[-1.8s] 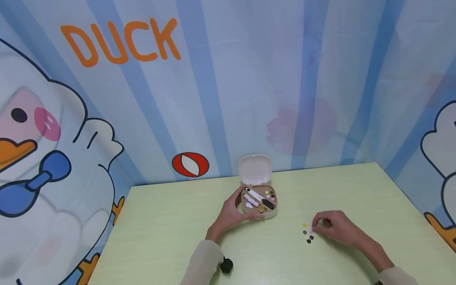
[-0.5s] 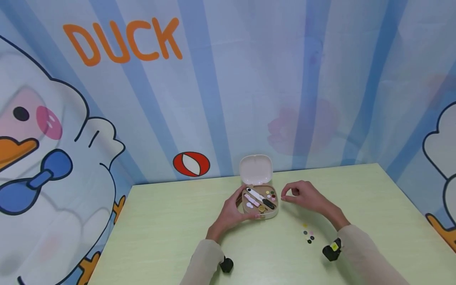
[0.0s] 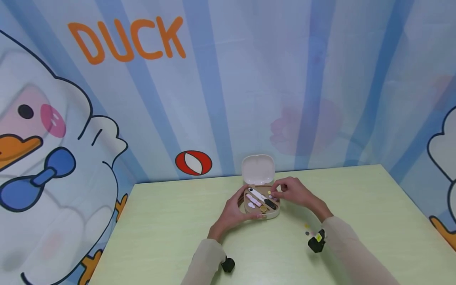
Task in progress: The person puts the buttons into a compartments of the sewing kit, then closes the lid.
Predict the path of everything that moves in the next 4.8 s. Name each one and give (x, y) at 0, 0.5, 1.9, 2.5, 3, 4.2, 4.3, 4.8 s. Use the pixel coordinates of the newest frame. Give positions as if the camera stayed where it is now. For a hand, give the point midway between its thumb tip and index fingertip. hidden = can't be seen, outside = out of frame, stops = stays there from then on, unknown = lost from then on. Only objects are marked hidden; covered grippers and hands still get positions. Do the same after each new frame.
yellow button: (306, 226) (306, 226) (306, 226) (306, 226) (306, 226) (303, 224) (301, 222) (293, 210)
right hand: (267, 190) (264, 190) (292, 199) (303, 217) (302, 220) (296, 217) (295, 217) (288, 205)

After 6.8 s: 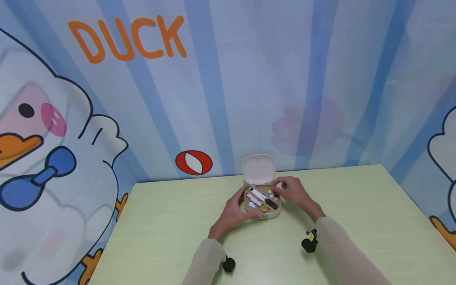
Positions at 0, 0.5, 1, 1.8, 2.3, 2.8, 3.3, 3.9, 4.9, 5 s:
pink button: (314, 234) (314, 234) (314, 234) (314, 234) (314, 234) (313, 234) (312, 233) (300, 216) (275, 195) (274, 194)
right hand: (268, 185) (272, 183) (284, 193) (307, 222) (305, 226) (306, 228) (306, 227) (294, 211) (271, 191) (270, 190)

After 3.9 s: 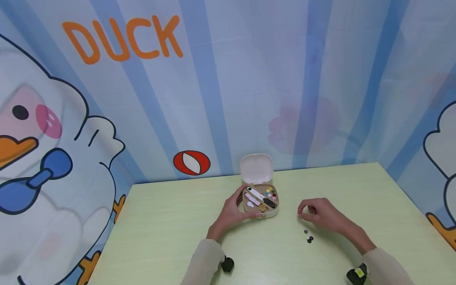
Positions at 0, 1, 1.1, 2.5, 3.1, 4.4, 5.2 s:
pink button: (298, 215) (273, 194) stops
gray button: (306, 231) (306, 231) (306, 231) (306, 231) (306, 231) (308, 231) (295, 212)
right hand: (293, 210) (269, 191) (268, 190) (286, 194) (297, 217) (301, 225) (289, 207)

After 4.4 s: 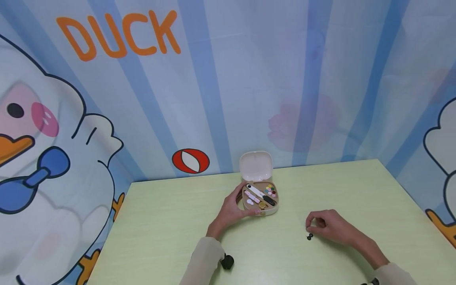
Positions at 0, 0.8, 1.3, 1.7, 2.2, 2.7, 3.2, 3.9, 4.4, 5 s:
gray button: (307, 229) (294, 209) (280, 197) (273, 195) (270, 192) hidden hidden hidden hidden hidden
right hand: (300, 223) (289, 204) (275, 194) (269, 191) (267, 189) (278, 189) (296, 207) (303, 228) (304, 231) (307, 229)

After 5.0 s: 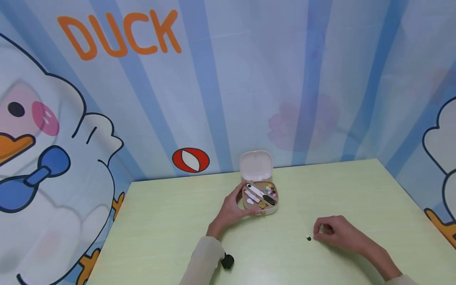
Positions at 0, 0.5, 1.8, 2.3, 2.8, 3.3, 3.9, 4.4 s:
dark navy button: (314, 237) (298, 213) (268, 190) stops
right hand: (307, 229) (292, 208) (264, 186) (262, 185) (273, 183) (287, 199) (297, 223) (300, 229)

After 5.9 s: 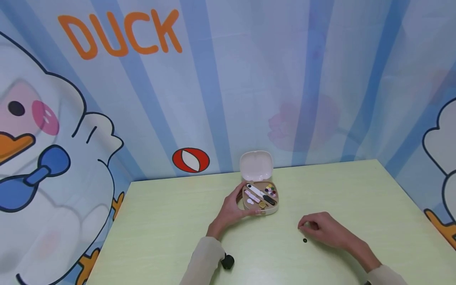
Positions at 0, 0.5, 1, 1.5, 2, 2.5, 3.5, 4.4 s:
pale yellow button: (299, 228) (288, 215) (279, 195) (273, 190) (270, 185) stops
right hand: (293, 223) (283, 211) (274, 193) (269, 188) (270, 183) (284, 191) (298, 229) (298, 236)

